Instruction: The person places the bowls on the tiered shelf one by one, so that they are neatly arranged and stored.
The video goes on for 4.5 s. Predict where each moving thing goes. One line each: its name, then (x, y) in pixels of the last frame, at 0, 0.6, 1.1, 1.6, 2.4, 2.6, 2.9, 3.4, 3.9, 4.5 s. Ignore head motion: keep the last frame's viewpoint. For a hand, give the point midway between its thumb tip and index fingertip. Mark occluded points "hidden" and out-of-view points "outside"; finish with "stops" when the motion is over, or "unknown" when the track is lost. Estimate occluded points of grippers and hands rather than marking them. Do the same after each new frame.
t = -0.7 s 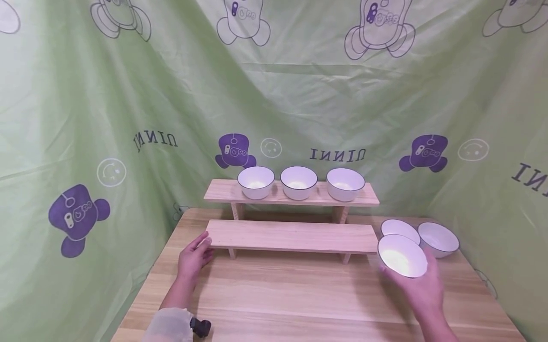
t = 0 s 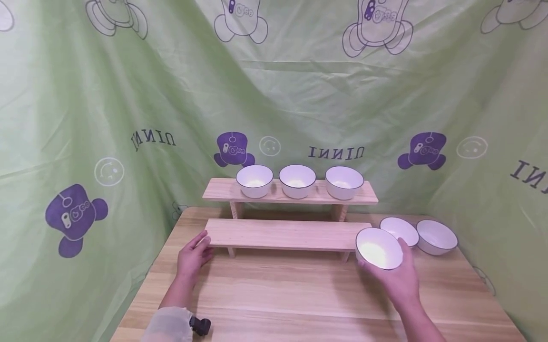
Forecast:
white bowl with dark rim: (379, 250) (362, 246) (347, 245) (335, 246) (316, 246) (312, 247) (305, 246) (294, 243) (283, 239) (271, 233)
right hand: (385, 252) (366, 248) (351, 246) unknown

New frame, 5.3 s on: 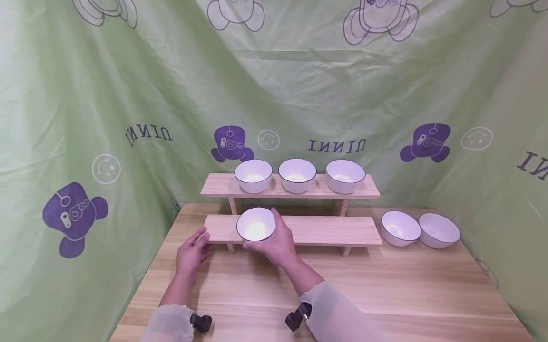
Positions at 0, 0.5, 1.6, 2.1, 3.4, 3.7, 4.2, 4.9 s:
right hand: (259, 226) (256, 223) (255, 222) (264, 222) (296, 223) (305, 224) (317, 224) (346, 226)

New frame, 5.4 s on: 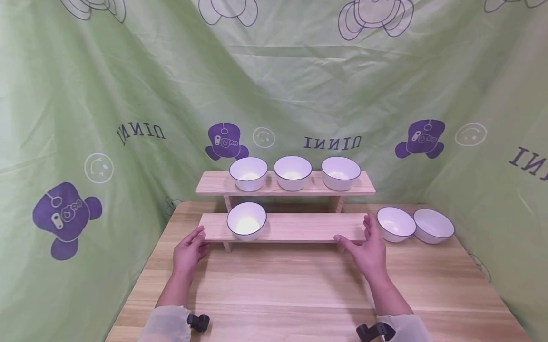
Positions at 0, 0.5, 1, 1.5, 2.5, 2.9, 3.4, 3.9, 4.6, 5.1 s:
right hand: (355, 226) (369, 225) (380, 228) (392, 232) (402, 232) (403, 231) (399, 227) (399, 227) (398, 227) (399, 222)

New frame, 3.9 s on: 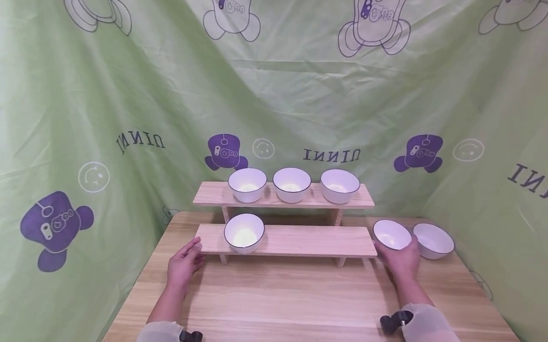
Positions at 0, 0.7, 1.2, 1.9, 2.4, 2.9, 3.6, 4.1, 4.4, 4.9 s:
white bowl with dark rim: (392, 237) (392, 237) (393, 233) (393, 228) (391, 228) (386, 227) (375, 229) (368, 230) (363, 231) (356, 232)
right hand: (398, 240) (397, 240) (399, 236) (398, 230) (395, 230) (392, 231) (380, 231) (372, 233) (366, 233) (359, 235)

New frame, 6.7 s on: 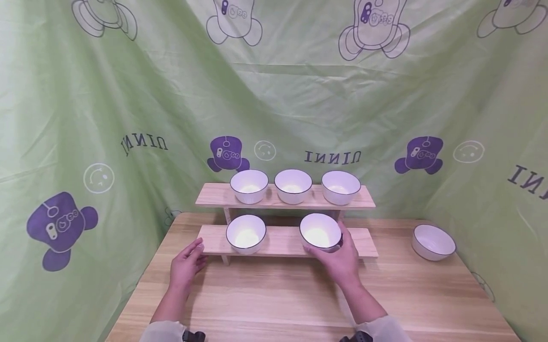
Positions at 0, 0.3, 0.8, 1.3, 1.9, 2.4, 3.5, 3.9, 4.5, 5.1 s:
white bowl with dark rim: (320, 232) (314, 233) (304, 233) (296, 233) (292, 233) stops
right hand: (325, 235) (318, 236) (308, 235) (301, 236) (297, 236) (296, 235) (308, 238) (320, 240) (337, 238) (353, 236)

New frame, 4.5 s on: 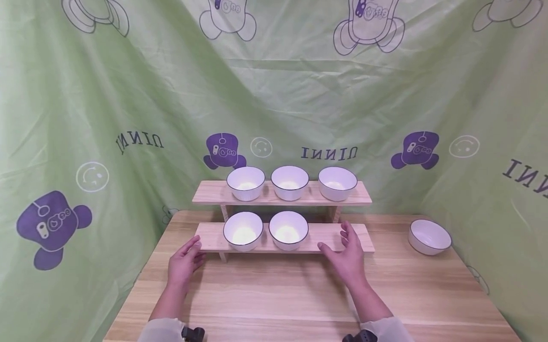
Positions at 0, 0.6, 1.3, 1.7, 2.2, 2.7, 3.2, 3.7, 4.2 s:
right hand: (334, 234) (350, 232) (364, 231) (370, 233) (381, 235) (393, 237) (406, 239) (418, 239) (428, 239)

